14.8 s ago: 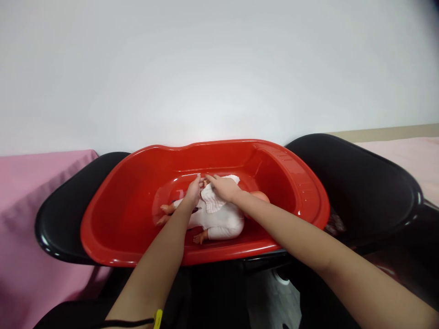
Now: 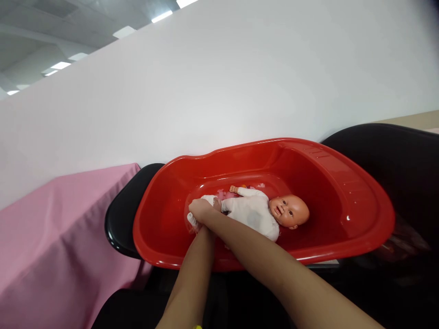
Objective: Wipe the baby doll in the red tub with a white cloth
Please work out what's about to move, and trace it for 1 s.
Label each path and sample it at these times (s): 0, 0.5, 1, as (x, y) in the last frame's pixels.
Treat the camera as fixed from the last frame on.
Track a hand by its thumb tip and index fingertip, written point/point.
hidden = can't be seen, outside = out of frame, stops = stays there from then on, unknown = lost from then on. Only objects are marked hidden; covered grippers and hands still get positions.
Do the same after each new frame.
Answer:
white cloth: (199, 211) (199, 190) (209, 190)
right hand: (199, 197)/(195, 205) (206, 188)/(206, 190) (214, 184)/(211, 185)

